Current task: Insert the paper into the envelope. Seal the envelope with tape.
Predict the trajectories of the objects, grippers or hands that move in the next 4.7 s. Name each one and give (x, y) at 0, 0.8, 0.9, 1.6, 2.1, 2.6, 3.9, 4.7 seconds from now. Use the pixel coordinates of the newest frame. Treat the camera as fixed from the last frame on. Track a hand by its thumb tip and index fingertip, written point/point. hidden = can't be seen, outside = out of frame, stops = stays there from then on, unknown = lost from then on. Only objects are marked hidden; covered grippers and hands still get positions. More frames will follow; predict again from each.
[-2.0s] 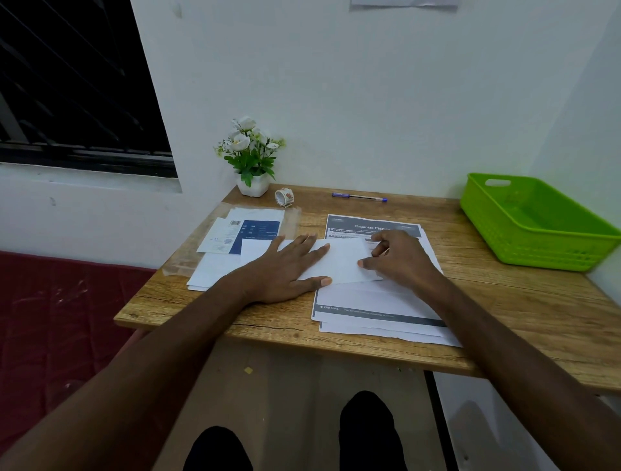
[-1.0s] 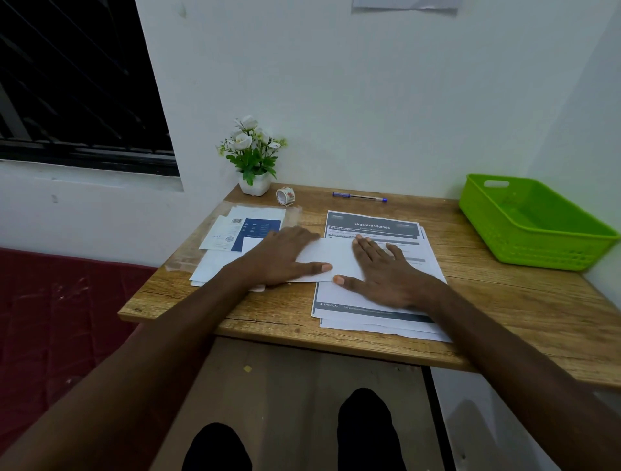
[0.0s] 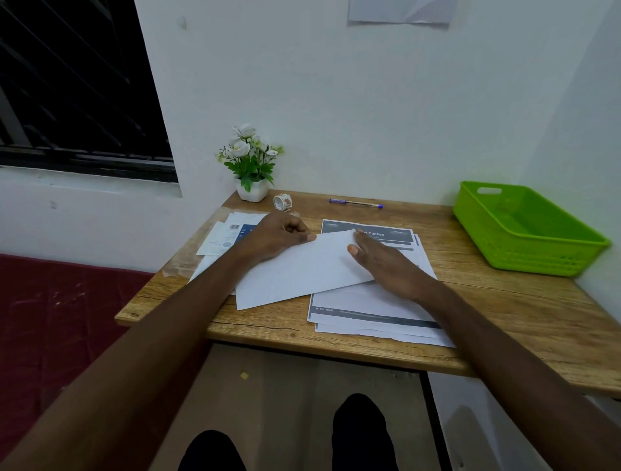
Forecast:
white envelope: (305, 268) (364, 274) (370, 274) (371, 280) stops
small patterned tape roll: (282, 202) (282, 202) (282, 202) (282, 202) (282, 202) hidden (286, 200) (292, 213)
left hand: (312, 236)/(308, 240) (345, 258)/(341, 214) (349, 263)/(345, 222) (345, 244)/(339, 244) (322, 224)/(323, 224) (287, 213)/(287, 210) (283, 211)/(274, 189) (286, 213)/(289, 202)
right hand: (352, 248)/(354, 232) (391, 233)/(389, 226) (389, 236)/(385, 229) (386, 239)/(376, 238) (384, 234)/(370, 235) (346, 220)/(337, 218) (289, 212)/(298, 201) (302, 209)/(302, 205)

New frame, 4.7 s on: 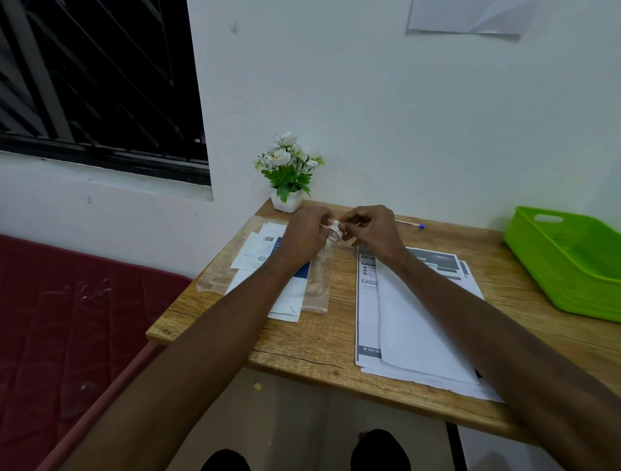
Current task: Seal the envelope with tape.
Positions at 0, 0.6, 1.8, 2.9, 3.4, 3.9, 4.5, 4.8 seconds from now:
small patterned tape roll: (334, 230) (333, 226) (334, 210) (325, 216) (320, 217) stops
small piece of patterned tape: hidden hidden (421, 228) (422, 239) (428, 248) (441, 257) (432, 263) (429, 265)
left hand: (326, 229)/(329, 217) (324, 219)/(325, 214) (326, 205)/(329, 199) (327, 212)/(323, 213) (323, 222)/(319, 215) (376, 221)/(382, 216) (408, 262)/(417, 264) (413, 264)/(421, 263)
right hand: (343, 226)/(343, 222) (341, 219)/(345, 217) (419, 227)/(426, 230) (425, 239)/(427, 241) (436, 248)/(437, 250) (447, 260)/(452, 259) (442, 264)/(439, 264) (439, 267)/(436, 267)

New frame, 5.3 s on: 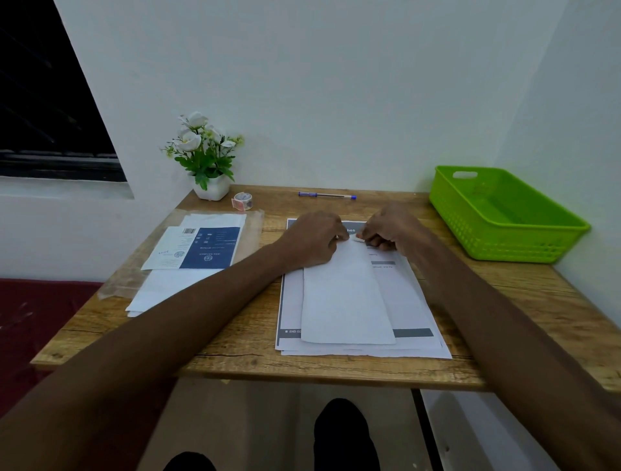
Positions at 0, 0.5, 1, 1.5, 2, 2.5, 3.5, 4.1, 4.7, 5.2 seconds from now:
left hand: (331, 238)/(346, 233) (323, 238)/(350, 233) (321, 241)/(354, 235) (323, 240)/(356, 234) (322, 240)/(357, 237) (315, 245)/(355, 239) (323, 242)/(351, 234) (327, 235)/(343, 234) (315, 226)/(309, 229) (312, 233)/(310, 227)
right hand: (360, 240)/(366, 240) (359, 240)/(365, 239) (360, 241)/(365, 240) (360, 240)/(365, 239) (359, 242)/(364, 238) (357, 241)/(365, 240) (361, 239)/(367, 239) (371, 233)/(370, 237) (348, 254)/(363, 235) (353, 254)/(355, 227)

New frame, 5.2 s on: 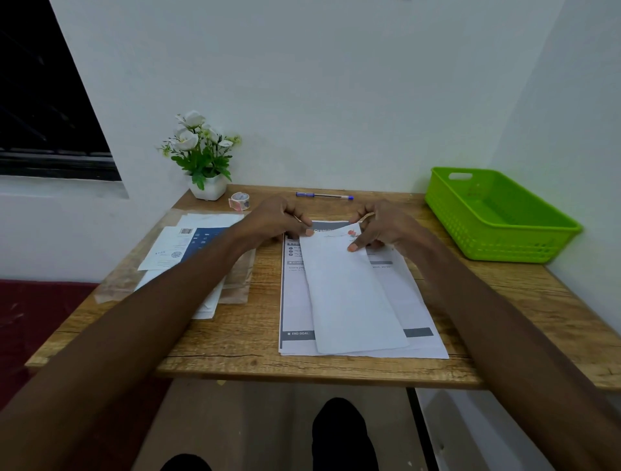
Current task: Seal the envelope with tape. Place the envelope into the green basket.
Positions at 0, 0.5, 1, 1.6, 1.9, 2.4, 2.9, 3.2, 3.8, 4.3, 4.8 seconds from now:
white envelope: (346, 286) (350, 280) (346, 247) (368, 241) (383, 229) (451, 198) (490, 190) (490, 193) (500, 208) (492, 214) (491, 216)
small piece of patterned tape: (352, 234) (353, 220) (343, 190) (366, 184) (388, 171) (459, 147) (496, 151) (492, 159) hidden hidden hidden
left hand: (310, 233)/(308, 227) (315, 222)/(314, 220) (307, 197)/(306, 204) (336, 228)/(340, 218) (354, 220)/(354, 211) (422, 187)/(411, 183) (458, 184)/(444, 181) (460, 187)/(449, 171) (483, 207)/(474, 197) (490, 222)/(471, 216) (484, 221)/(468, 217)
right hand: (351, 255)/(353, 227) (353, 235)/(350, 217) (356, 247)/(350, 237) (391, 257)/(389, 248) (408, 253)/(412, 248) (479, 219)/(493, 223) (520, 202)/(531, 204) (526, 205)/(539, 201) (526, 206)/(536, 200) (505, 224)/(512, 218) (506, 223)/(515, 209)

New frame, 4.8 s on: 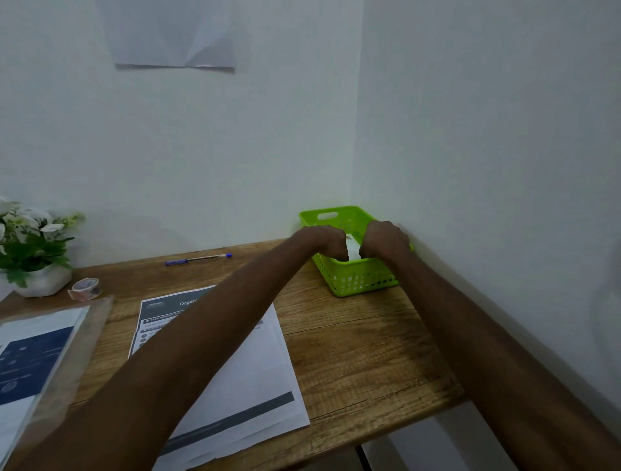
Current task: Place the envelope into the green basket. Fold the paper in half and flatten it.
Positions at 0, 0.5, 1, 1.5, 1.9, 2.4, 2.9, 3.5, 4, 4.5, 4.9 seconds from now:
printed sheet with gray header: (229, 369) (229, 369) (229, 369) (229, 369) (229, 369) (229, 369) (223, 352) (226, 352) (228, 354) (220, 351) (221, 343)
left hand: (346, 256)/(335, 253) (348, 258)/(334, 251) (337, 240)/(337, 239) (264, 235)/(266, 234) (179, 271)/(185, 271) (159, 299)/(159, 299) (176, 307)/(156, 299) (138, 303)/(140, 298) (146, 310)/(140, 299) (151, 297)/(137, 298) (141, 279)/(141, 283)
right hand: (365, 253)/(371, 238) (356, 257)/(363, 243) (352, 247)/(365, 232) (296, 227)/(294, 222) (247, 270)/(241, 267) (225, 295)/(240, 292) (226, 303)/(244, 293) (231, 303)/(245, 292) (237, 304)/(256, 283) (237, 301)/(258, 278) (245, 294)/(258, 277)

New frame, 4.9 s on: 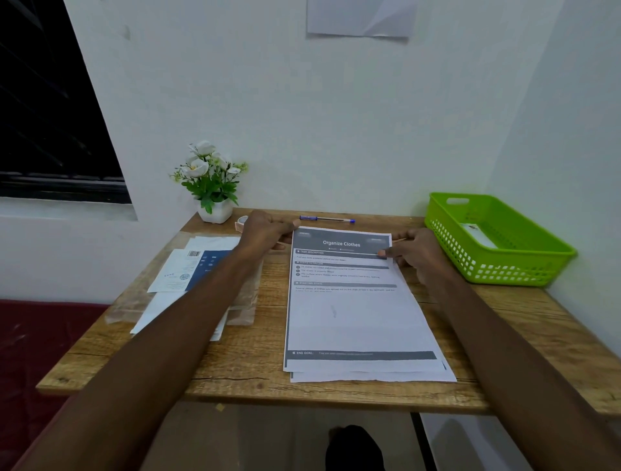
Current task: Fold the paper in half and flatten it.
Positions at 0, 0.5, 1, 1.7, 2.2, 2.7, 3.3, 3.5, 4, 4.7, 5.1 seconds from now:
printed sheet with gray header: (353, 294) (352, 292) (347, 289) (348, 295) (346, 291) (343, 290) (343, 292) (343, 292) (346, 295) (345, 291) (345, 279)
left hand: (298, 224)/(294, 228) (301, 235)/(296, 229) (299, 230)/(298, 223) (318, 245)/(316, 237) (315, 268)/(317, 253) (320, 273)/(317, 259) (320, 268)/(303, 253) (316, 272)/(299, 253) (306, 272)/(296, 254) (307, 244)/(300, 242) (308, 234)/(302, 233)
right hand: (378, 257)/(389, 245) (386, 251)/(392, 245) (387, 237)/(395, 233) (376, 246)/(379, 248) (374, 264)/(377, 258) (358, 271)/(362, 257) (337, 278)/(338, 255) (349, 275)/(351, 254) (364, 280)/(370, 260) (366, 278)/(372, 252) (375, 262)/(380, 251)

